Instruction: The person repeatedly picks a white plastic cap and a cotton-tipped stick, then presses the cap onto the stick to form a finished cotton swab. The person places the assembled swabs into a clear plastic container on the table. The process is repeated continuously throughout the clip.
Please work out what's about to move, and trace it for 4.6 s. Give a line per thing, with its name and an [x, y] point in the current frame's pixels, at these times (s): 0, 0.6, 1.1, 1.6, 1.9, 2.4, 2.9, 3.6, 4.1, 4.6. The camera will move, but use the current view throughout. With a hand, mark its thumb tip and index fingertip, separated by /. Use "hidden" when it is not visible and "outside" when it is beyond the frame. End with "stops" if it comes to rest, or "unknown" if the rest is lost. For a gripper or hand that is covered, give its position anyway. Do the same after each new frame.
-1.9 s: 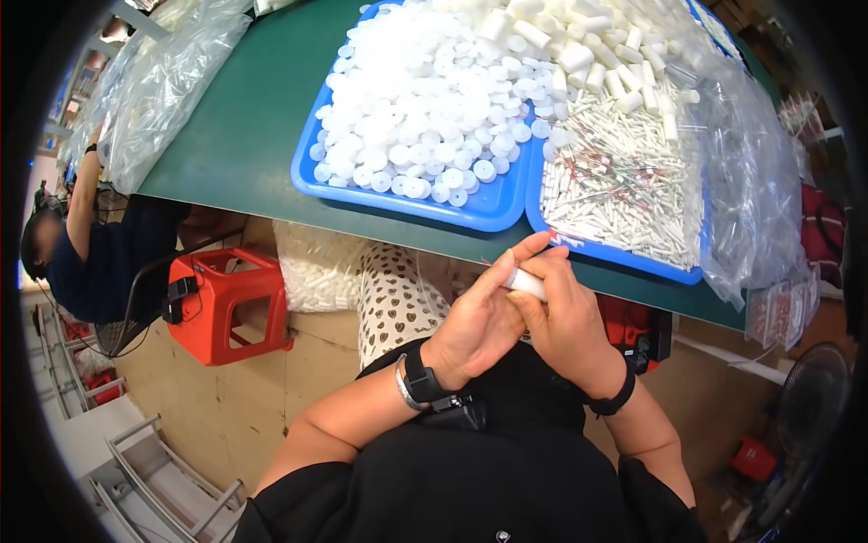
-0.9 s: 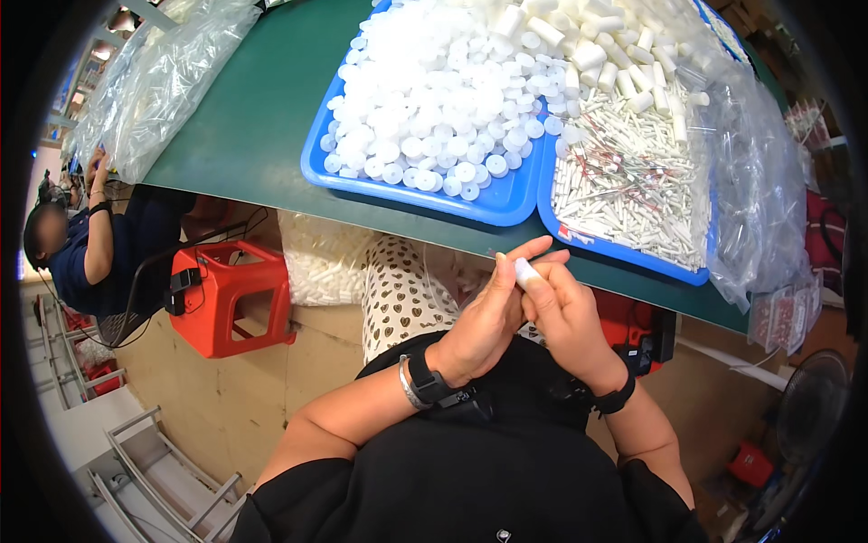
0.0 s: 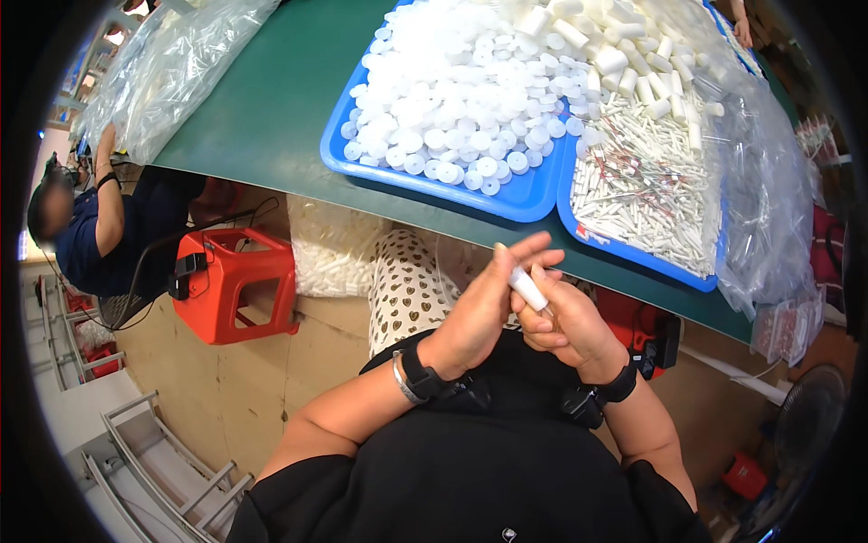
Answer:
translucent round plastic cap: hidden hidden hidden [580, 238] [567, 246] [565, 250] [569, 253] [565, 249] [550, 236] [541, 213]
thin white stick with wires: hidden hidden hidden [657, 243] [640, 247] [638, 244] [608, 268] [575, 255] [571, 262] [567, 226]
left hand: [499, 244]/[544, 239] [471, 263]/[483, 264] [519, 177]/[522, 156] [573, 237]/[588, 220] [551, 233]/[574, 228] [551, 239]/[572, 231] [556, 244]/[575, 234] [555, 248]/[576, 243] [534, 226]/[553, 224] [529, 212]/[544, 199]
right hand: [540, 264]/[518, 305] [511, 307]/[520, 289] [637, 219]/[632, 204] [642, 246]/[641, 236] [622, 249]/[620, 243] [618, 246]/[620, 237] [587, 268]/[595, 256] [579, 264]/[581, 255] [623, 224]/[614, 214] [610, 245]/[616, 233]

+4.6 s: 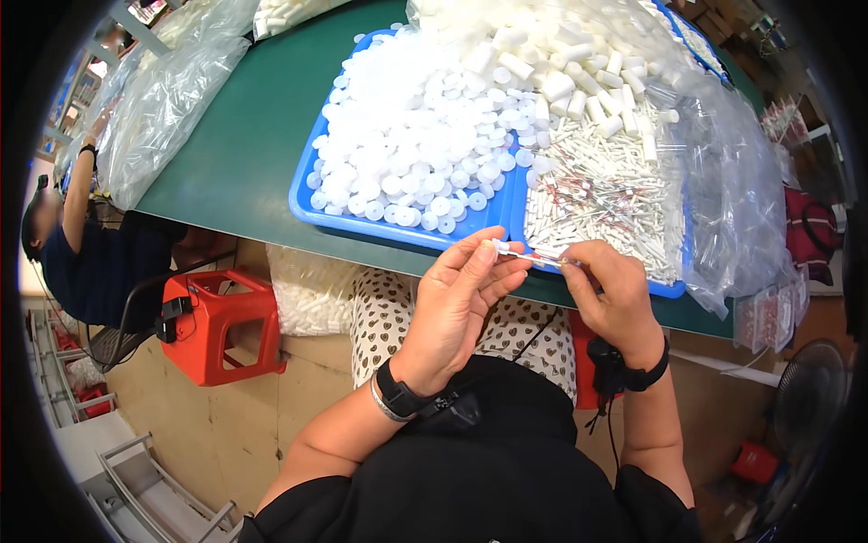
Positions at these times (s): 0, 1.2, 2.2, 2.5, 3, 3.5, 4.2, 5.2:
translucent round plastic cap: [496, 246] [488, 197] [527, 272] [529, 281] [510, 292] [501, 279] [518, 315] [491, 302]
thin white stick with wires: [522, 255] [509, 208] [540, 302] hidden hidden hidden hidden hidden
white foam cylinder: hidden hidden [533, 300] [535, 304] [532, 304] [528, 290] [538, 317] [512, 307]
small white sleeve tube: [552, 262] [517, 212] hidden hidden hidden hidden hidden hidden
left hand: [483, 247]/[499, 231] [487, 199]/[495, 183] [513, 267]/[533, 267] [524, 288]/[538, 269] [533, 294]/[535, 281] [523, 271]/[536, 277] [556, 332]/[566, 276] [490, 278]/[532, 260]
right hand: [567, 268]/[571, 257] [624, 131]/[613, 122] [547, 291]/[535, 289] [551, 296]/[553, 290] [696, 237]/[697, 232] [576, 318]/[582, 280] [533, 321]/[532, 305] [499, 320]/[508, 289]

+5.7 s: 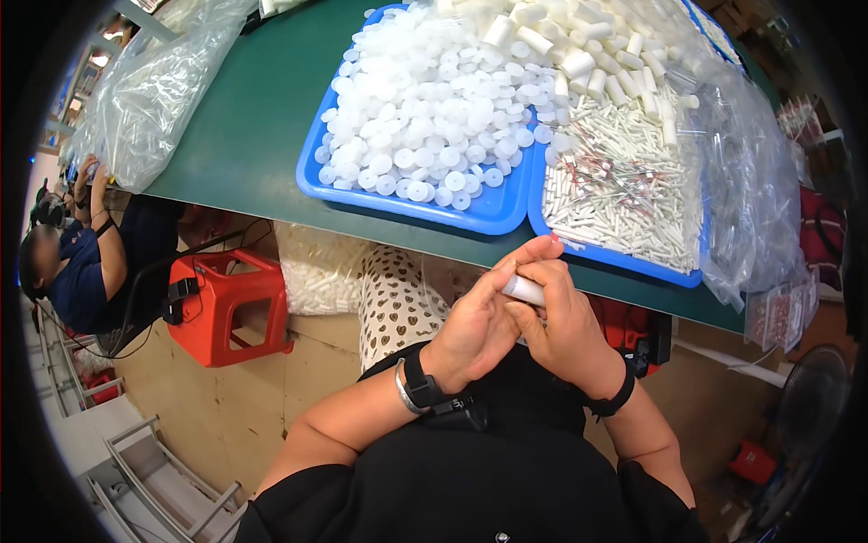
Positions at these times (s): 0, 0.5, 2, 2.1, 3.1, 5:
clear bag of white foam cylinders: [576, 30] [576, 30] [576, 30] [576, 30] outside [566, 15]
left hand: [512, 261]/[549, 239] [498, 261]/[553, 248] [495, 203]/[512, 198] [502, 188]/[515, 181] [521, 168]/[522, 127] [523, 145]/[527, 127]
right hand: [513, 301]/[524, 273] [515, 298]/[525, 282] [644, 172]/[641, 153] [643, 132]/[639, 118] outside [627, 44]/[611, 18]

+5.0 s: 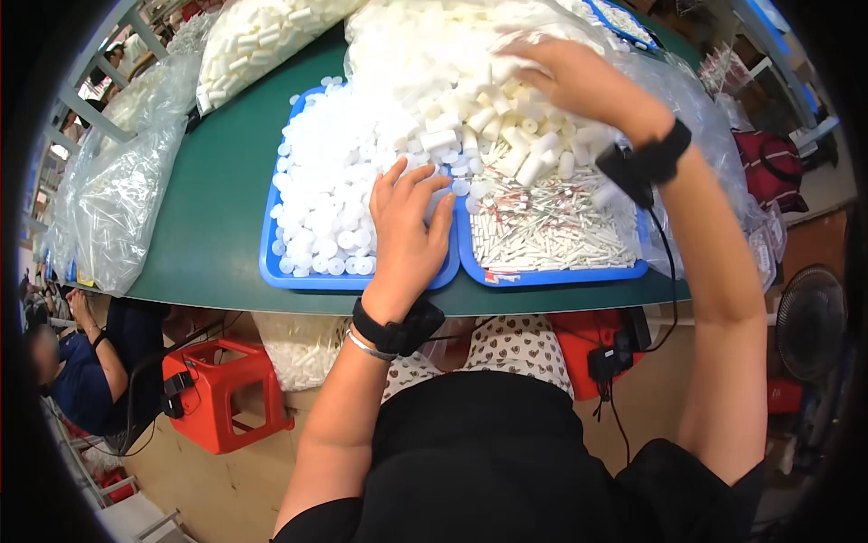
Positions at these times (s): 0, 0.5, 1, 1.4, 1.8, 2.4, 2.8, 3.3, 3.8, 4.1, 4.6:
clear bag of white foam cylinders: [461, 65] [477, 76] stops
thin white stick with wires: hidden hidden hidden hidden [507, 218] [530, 287] [525, 305] [531, 306] [523, 311] [524, 306] [521, 304]
left hand: [445, 201]/[445, 184] [425, 228]/[425, 197] [426, 215]/[427, 200] [434, 214]/[430, 195] [469, 243]/[477, 225] [459, 278]/[471, 271] [461, 287]/[485, 277] [460, 290]/[478, 285] stops
right hand: [519, 76]/[500, 55] [526, 187]/[528, 183] [497, 186]/[495, 190] [487, 183]/[488, 188] [523, 228]/[524, 221] [526, 302]/[528, 306] [527, 317]/[531, 316] [529, 317]/[537, 315] [523, 322]/[531, 322] [523, 314]/[530, 314] [522, 310]/[531, 313]

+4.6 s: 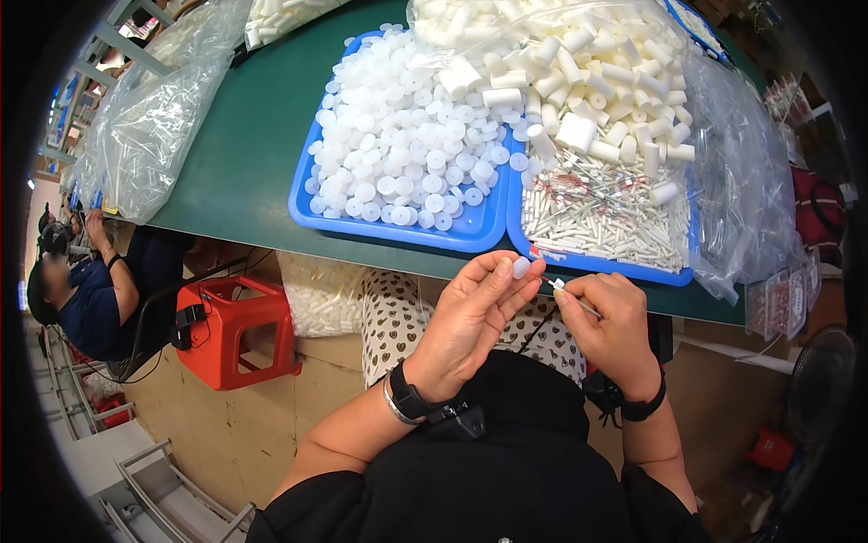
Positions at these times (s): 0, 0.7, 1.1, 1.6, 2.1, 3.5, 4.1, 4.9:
translucent round plastic cap: [521, 267] [522, 270] [526, 274] [540, 284] [520, 263] [514, 232] [562, 271] [623, 287]
thin white stick with wires: [563, 288] [558, 300] [568, 290] [550, 288] [548, 285] [549, 247] [578, 283] [623, 318]
small white sleeve tube: hidden hidden hidden hidden hidden [588, 259] [585, 285] [624, 320]
left hand: [504, 261]/[518, 257] [510, 266]/[526, 256] [511, 269]/[527, 265] [529, 285]/[546, 277] [503, 263]/[523, 250] [506, 230]/[518, 218] [557, 277]/[568, 250] [623, 278]/[628, 267]
right hand: [563, 295]/[571, 300] [562, 306]/[572, 306] [568, 298]/[577, 299] [552, 296]/[556, 299] [575, 254]/[579, 249] [596, 269]/[602, 262] [590, 289]/[589, 288] [764, 360]/[763, 352]

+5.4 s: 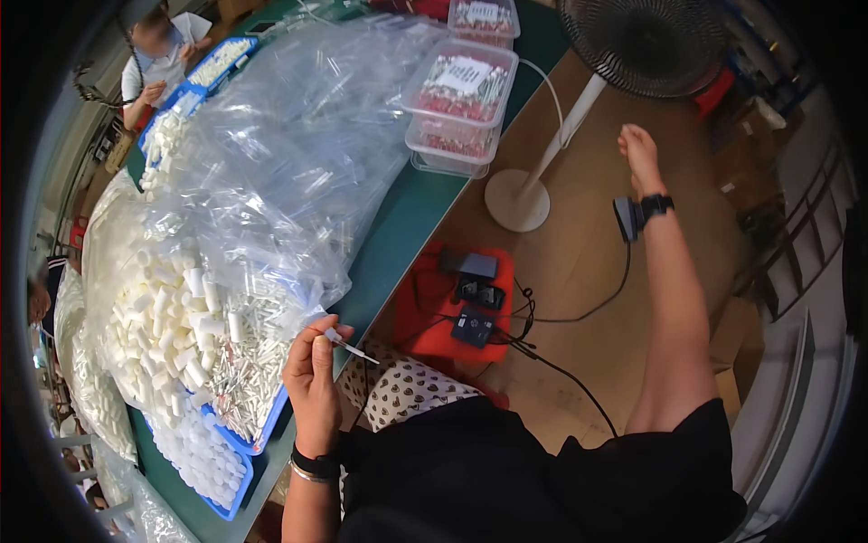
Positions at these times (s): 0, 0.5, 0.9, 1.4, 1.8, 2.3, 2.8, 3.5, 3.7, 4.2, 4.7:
translucent round plastic cap: [332, 335] [354, 349] [358, 346] [355, 340] [357, 341] [351, 338] [346, 338] [346, 338] [346, 338] [349, 337] [332, 371]
thin white stick with wires: [355, 350] [362, 351] [366, 351] [372, 352] [374, 351] [372, 351] [368, 348] [370, 348] [370, 347] [369, 346] [354, 387]
small white sleeve tube: [357, 352] [363, 352] [368, 352] [373, 353] [375, 352] [374, 351] [369, 348] [372, 349] [372, 348] [371, 347] [355, 388]
black pedestal fan with white stand: [646, 34] [651, 30] [651, 35] [662, 62] [641, 44] [643, 54] [640, 43] [640, 48] [641, 47] [638, 48] [646, 46]
left hand: [318, 336]/[335, 321] [352, 349]/[364, 340] [358, 348]/[368, 338] [355, 343]/[364, 332] [358, 345]/[366, 332] [349, 342]/[357, 330] [341, 338]/[350, 328] [342, 340]/[349, 327] [343, 339]/[350, 326] [344, 340]/[351, 326] [318, 375]/[333, 356]
right hand: [624, 124]/[620, 126] [596, 69]/[606, 71] [599, 83]/[607, 79] [608, 115]/[620, 108] [580, 104]/[591, 91] [702, 115]/[693, 111] outside [681, 14]/[676, 18] [682, 16]/[677, 20] [689, 37]/[685, 43] [621, 220]/[627, 229]

